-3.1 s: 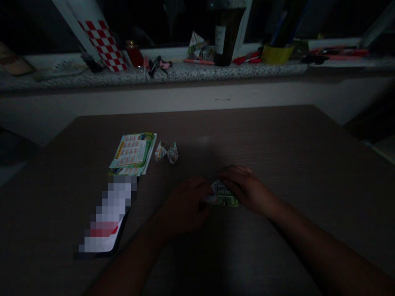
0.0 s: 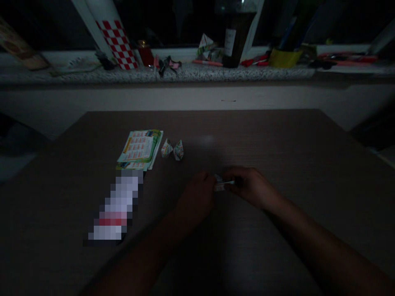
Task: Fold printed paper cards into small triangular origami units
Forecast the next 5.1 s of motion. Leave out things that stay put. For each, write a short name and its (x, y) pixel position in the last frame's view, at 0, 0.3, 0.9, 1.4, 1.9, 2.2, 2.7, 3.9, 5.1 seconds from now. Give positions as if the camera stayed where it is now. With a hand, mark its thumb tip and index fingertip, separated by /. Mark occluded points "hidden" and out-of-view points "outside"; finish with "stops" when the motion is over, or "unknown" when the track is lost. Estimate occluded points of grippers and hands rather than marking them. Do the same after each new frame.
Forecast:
folded printed paper card: (220, 183) (220, 183) (222, 183) (219, 184) (218, 183) (220, 182) (219, 182) (232, 176) (233, 177)
left hand: (211, 188)/(217, 187) (212, 187)/(216, 187) (221, 186)/(218, 180) (206, 189)/(213, 179) (195, 189)/(199, 182) (207, 185)/(206, 181) (213, 188)/(211, 186) (219, 182)/(217, 182) (218, 183)/(214, 201)
right hand: (229, 186)/(225, 184) (235, 185)/(230, 183) (237, 185)/(230, 184) (236, 185)/(230, 184) (237, 185)/(230, 184) (238, 185)/(229, 182) (224, 189)/(219, 178) (227, 181)/(235, 176) (228, 184)/(236, 177)

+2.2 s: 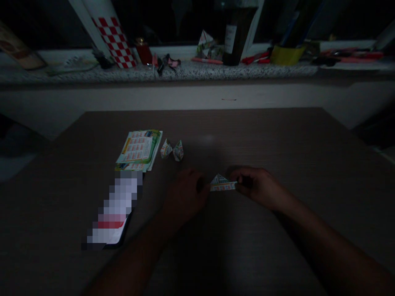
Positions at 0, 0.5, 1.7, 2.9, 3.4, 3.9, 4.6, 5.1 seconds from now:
folded printed paper card: (220, 183) (220, 183) (233, 177) (234, 179) (229, 178) (217, 180) (219, 185) (219, 185)
left hand: (207, 186)/(206, 182) (213, 189)/(212, 187) (220, 184)/(218, 184) (218, 184)/(214, 203) (217, 183)/(219, 197) (220, 185)/(225, 194) (222, 188)/(227, 201) (225, 190)/(229, 199)
right hand: (239, 186)/(230, 183) (224, 190)/(220, 179) (228, 183)/(236, 177) (229, 186)/(238, 178) (230, 186)/(235, 175) (230, 186)/(232, 174) (233, 185)/(236, 196) (233, 185)/(244, 201)

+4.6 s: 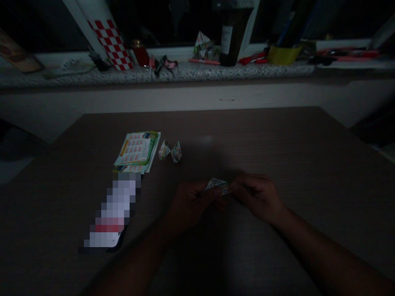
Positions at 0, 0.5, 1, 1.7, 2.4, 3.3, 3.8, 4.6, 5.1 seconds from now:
folded printed paper card: (217, 186) (217, 186) (215, 183) (221, 170) (219, 169) (217, 176) (218, 181) (217, 189) (217, 189)
left hand: (220, 189)/(225, 202) (223, 191)/(227, 200) (219, 186)/(222, 194) (207, 182)/(205, 175) (207, 179)/(205, 176) (215, 186)/(214, 184) (218, 191)/(219, 189) (222, 191)/(222, 190) (222, 191)/(220, 189)
right hand: (231, 186)/(234, 197) (231, 186)/(242, 202) (237, 181)/(238, 192) (241, 167)/(241, 177) (231, 179)/(229, 174) (225, 189)/(225, 193) (223, 197)/(224, 199) (228, 195)/(230, 202) (226, 192)/(226, 198)

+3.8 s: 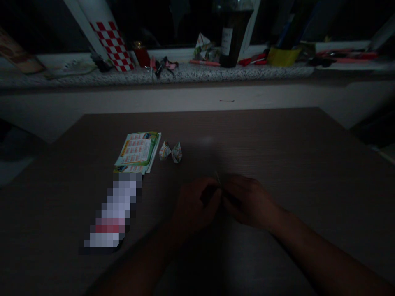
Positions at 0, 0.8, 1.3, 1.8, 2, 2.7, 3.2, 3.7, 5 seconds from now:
folded printed paper card: (218, 181) (218, 190) (217, 189) (220, 196) (221, 201) (221, 208) (221, 191) (224, 197) (228, 201)
left hand: (219, 191)/(220, 189) (222, 191)/(222, 190) (222, 191)/(221, 190) (222, 194)/(222, 193) (220, 193)/(223, 194) (221, 198)/(222, 201) (218, 188)/(217, 187) (219, 192)/(220, 191) (220, 195)/(220, 195)
right hand: (223, 197)/(224, 200) (228, 195)/(230, 203) (227, 192)/(226, 198) (229, 193)/(232, 204) (229, 195)/(231, 204) (225, 200)/(222, 201) (227, 193)/(222, 190) (225, 193)/(221, 192) (225, 193)/(220, 194)

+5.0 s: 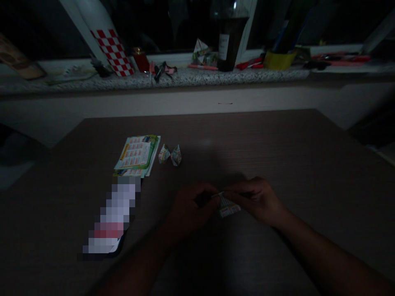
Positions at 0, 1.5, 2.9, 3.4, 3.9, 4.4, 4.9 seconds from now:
folded printed paper card: (227, 204) (215, 189) (222, 189) (223, 190) (221, 192) (220, 191) (217, 190)
left hand: (219, 197)/(220, 198) (208, 184)/(205, 184) (212, 189)/(212, 193) (212, 187)/(205, 194) (222, 193)/(211, 185) (220, 192)/(205, 190) (217, 191)/(206, 180)
right hand: (225, 195)/(219, 197) (231, 189)/(222, 180) (229, 186)/(232, 191) (229, 185)/(237, 192) (226, 187)/(235, 193) (220, 194)/(224, 197) (219, 190)/(221, 196)

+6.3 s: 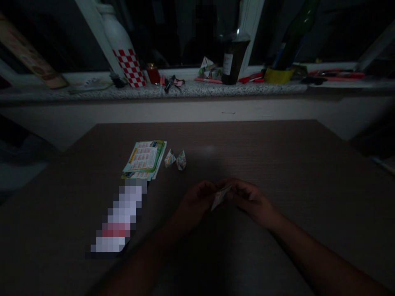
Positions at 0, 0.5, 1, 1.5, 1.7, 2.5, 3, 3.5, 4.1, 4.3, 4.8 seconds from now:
folded printed paper card: (220, 197) (224, 197) (224, 190) (224, 187) (224, 187) (224, 194) (224, 195) (224, 198) (226, 201) (227, 201) (226, 194)
left hand: (222, 197)/(217, 194) (213, 199)/(218, 197) (212, 196)/(214, 191) (214, 196)/(214, 194) (216, 196)/(216, 195) (222, 197)/(219, 191) (219, 192)/(223, 196) (223, 194)/(225, 199) (222, 198)/(219, 205) (223, 198)/(221, 204) (220, 193)/(219, 199)
right hand: (227, 194)/(221, 190) (228, 190)/(225, 182) (234, 197)/(230, 188) (236, 191)/(233, 193) (234, 191)/(234, 194) (228, 196)/(236, 201) (224, 203)/(229, 209) (231, 196)/(235, 217) (233, 202)/(238, 222) (228, 206)/(241, 228) (223, 208)/(237, 226)

